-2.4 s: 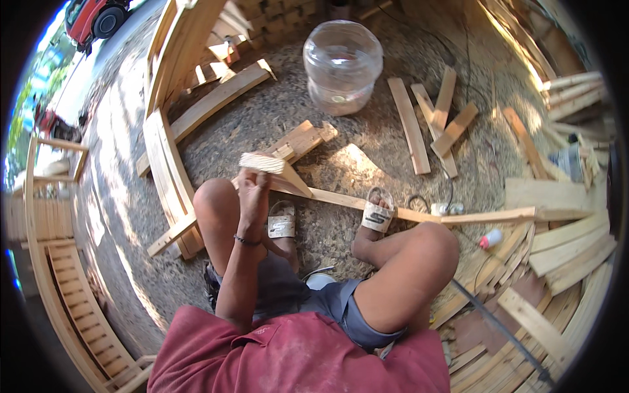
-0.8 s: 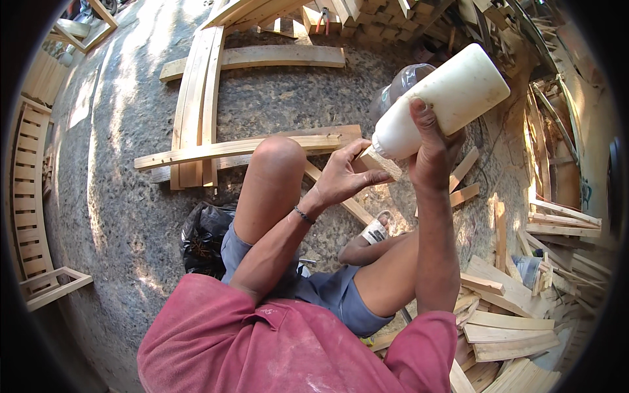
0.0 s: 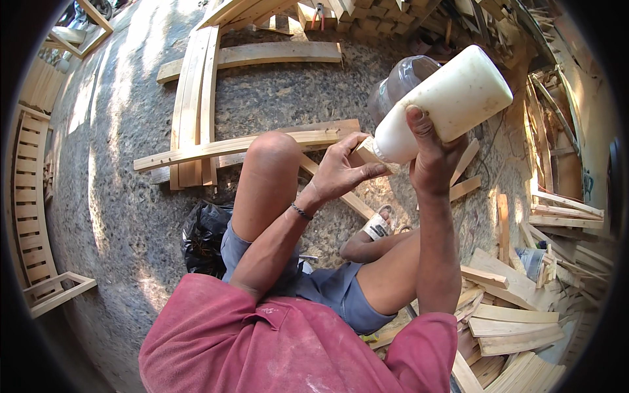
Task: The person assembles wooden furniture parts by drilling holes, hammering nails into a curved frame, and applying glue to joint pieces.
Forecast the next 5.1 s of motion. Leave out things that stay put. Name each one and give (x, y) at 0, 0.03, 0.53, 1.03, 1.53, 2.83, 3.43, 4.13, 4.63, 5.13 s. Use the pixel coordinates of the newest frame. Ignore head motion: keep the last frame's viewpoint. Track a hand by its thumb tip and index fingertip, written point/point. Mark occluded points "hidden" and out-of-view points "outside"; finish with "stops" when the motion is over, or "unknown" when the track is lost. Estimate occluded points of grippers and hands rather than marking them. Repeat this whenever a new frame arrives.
white plastic glue bottle: (444, 103) (445, 104) (442, 102) (441, 105) (446, 111) (458, 120) stops
left hand: (387, 171)/(379, 144) (387, 171)/(379, 145) (385, 172)/(376, 146) (385, 177)/(374, 149) (383, 177)/(373, 147) (384, 177)/(373, 149) (383, 178)/(373, 150) stops
right hand: (407, 109)/(416, 101) (407, 109)/(415, 102) (399, 115)/(411, 104) (412, 104)/(417, 102) (411, 113)/(417, 108) (431, 120)/(438, 112) (429, 120)/(436, 115) (423, 124)/(433, 118) (418, 133)/(428, 126) (418, 131)/(430, 122)

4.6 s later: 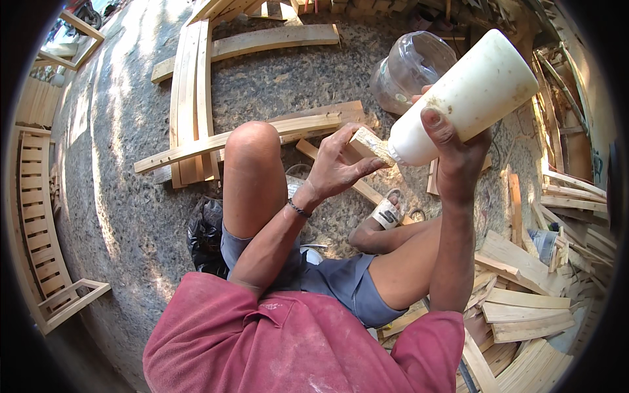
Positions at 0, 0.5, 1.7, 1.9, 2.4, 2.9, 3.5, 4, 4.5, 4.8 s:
white plastic glue bottle: (464, 97) (465, 98) (456, 87) (461, 93) (472, 96) (435, 66) (545, 283) (542, 293) (542, 284) (541, 286)
left hand: (385, 167)/(371, 136) (384, 166)/(371, 137) (386, 162)/(374, 132) (384, 162)/(373, 130) (385, 163)/(373, 132) (384, 160)/(373, 125) (355, 142)/(349, 122) (338, 133)/(332, 115) (324, 125)/(322, 113) (326, 125)/(323, 114)
right hand: (421, 113)/(432, 104) (421, 110)/(434, 99) (403, 100)/(419, 87) (413, 105)/(427, 94) (438, 100)/(445, 91) (381, 79)/(409, 54) (551, 279)/(553, 270) (549, 282)/(552, 290) (547, 276)/(550, 283) (548, 277)/(550, 285)

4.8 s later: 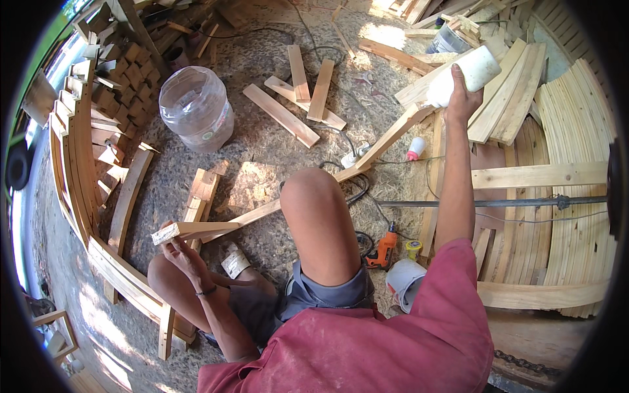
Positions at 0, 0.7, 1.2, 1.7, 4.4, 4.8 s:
white plastic glue bottle: (462, 78) (439, 151) hidden hidden hidden hidden
curved wooden rail with nails: (166, 329) (166, 329) (175, 289) (176, 289) hidden (497, 35)
left hand: (171, 235)/(170, 225) (180, 254)/(158, 239) (170, 297)/(162, 303) (188, 283)/(178, 278) (191, 215)/(183, 202) (190, 222)/(183, 207)
right hand: (454, 66)/(470, 64) (438, 138)/(425, 137) (298, 241)/(302, 238) (273, 263)/(274, 255) unknown

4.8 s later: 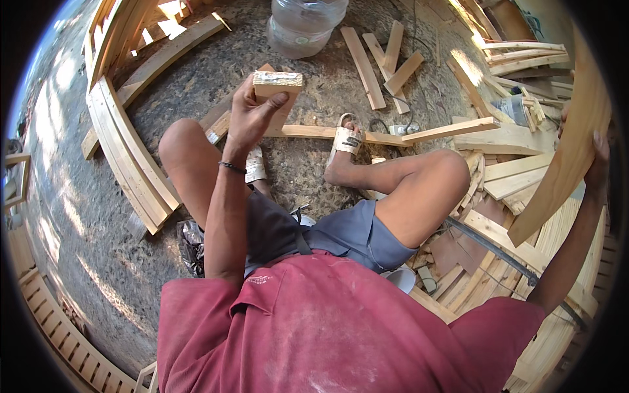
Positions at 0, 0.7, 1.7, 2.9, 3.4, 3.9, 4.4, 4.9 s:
wooden frame with two uprights: (322, 133) (342, 134) (337, 133) (324, 129) stops
curved wooden rail with nails: (577, 142) (578, 257) (568, 265) (389, 57) (385, 60) (381, 67) stops
left hand: (290, 95)/(283, 78) (236, 81)/(237, 72) (291, 85)/(286, 72) (270, 76)/(258, 35) (270, 62)/(268, 32) (274, 75)/(272, 32) (281, 85)/(278, 37) (282, 82)/(279, 35)
right hand: (596, 132)/(579, 116) (594, 244)/(591, 230) (589, 253)/(589, 236) (454, 100)/(434, 76) (447, 102)/(428, 79) (433, 103)/(419, 82) (434, 106)/(421, 86) (433, 109)/(421, 89)

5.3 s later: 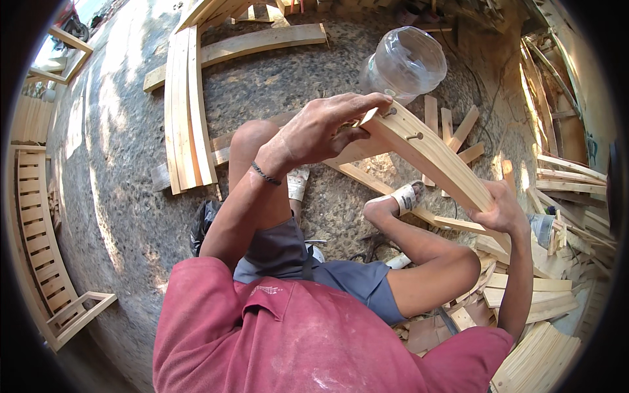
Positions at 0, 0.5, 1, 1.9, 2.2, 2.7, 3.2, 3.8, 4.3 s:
wooden frame with two uprights: (375, 185) (395, 185) (390, 185) (400, 189) (395, 190) (390, 190) stops
left hand: (367, 137)/(387, 99) (373, 134)/(394, 99) (370, 136)/(399, 102) (377, 142)/(398, 101) (377, 138)/(391, 87) (368, 139)/(358, 117) (367, 139)/(360, 120) (371, 136)/(360, 119) (379, 146)/(359, 119)
right hand: (474, 213)/(468, 191) (473, 214)/(473, 196) (473, 212)/(470, 189) (464, 213)/(476, 174) stops

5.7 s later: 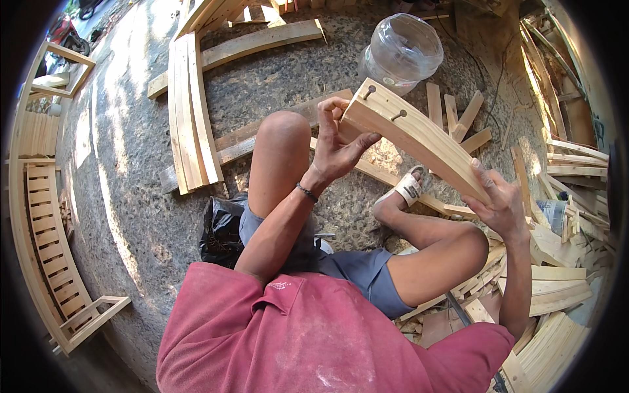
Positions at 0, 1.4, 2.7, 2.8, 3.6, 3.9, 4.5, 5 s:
left hand: (380, 137)/(349, 103) (366, 134)/(348, 110) (348, 127)/(347, 109) (349, 125)/(349, 107) (350, 122)/(351, 96) (372, 143)/(359, 93) (374, 138)/(362, 93) (372, 138)/(359, 92)
right hand: (469, 199)/(472, 159) (467, 208)/(471, 166) stops

